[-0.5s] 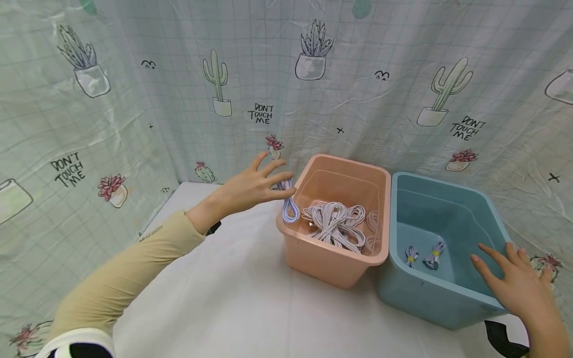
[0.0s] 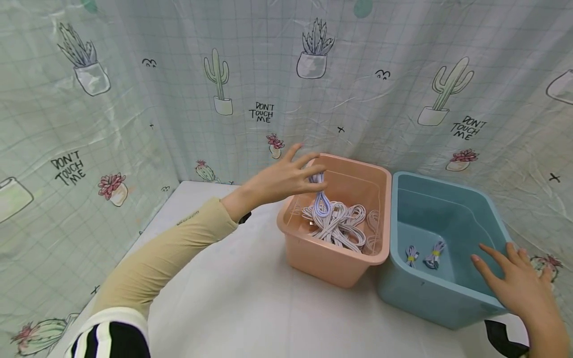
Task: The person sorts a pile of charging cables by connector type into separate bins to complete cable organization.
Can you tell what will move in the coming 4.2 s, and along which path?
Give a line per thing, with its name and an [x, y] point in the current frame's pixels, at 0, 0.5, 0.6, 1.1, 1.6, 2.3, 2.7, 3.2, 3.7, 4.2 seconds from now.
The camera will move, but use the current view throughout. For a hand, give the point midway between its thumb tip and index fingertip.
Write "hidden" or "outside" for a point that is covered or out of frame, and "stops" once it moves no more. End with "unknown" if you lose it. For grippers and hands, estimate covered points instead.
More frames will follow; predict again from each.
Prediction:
coiled lavender charging cable: [320, 196] [356, 196] [362, 196] [397, 194] [430, 204] [451, 226] [453, 231] [409, 258] stops
left hand: [311, 183] [348, 180] [353, 177] [389, 181] [424, 193] [449, 215] [454, 219] [449, 218] [419, 212] [377, 217]

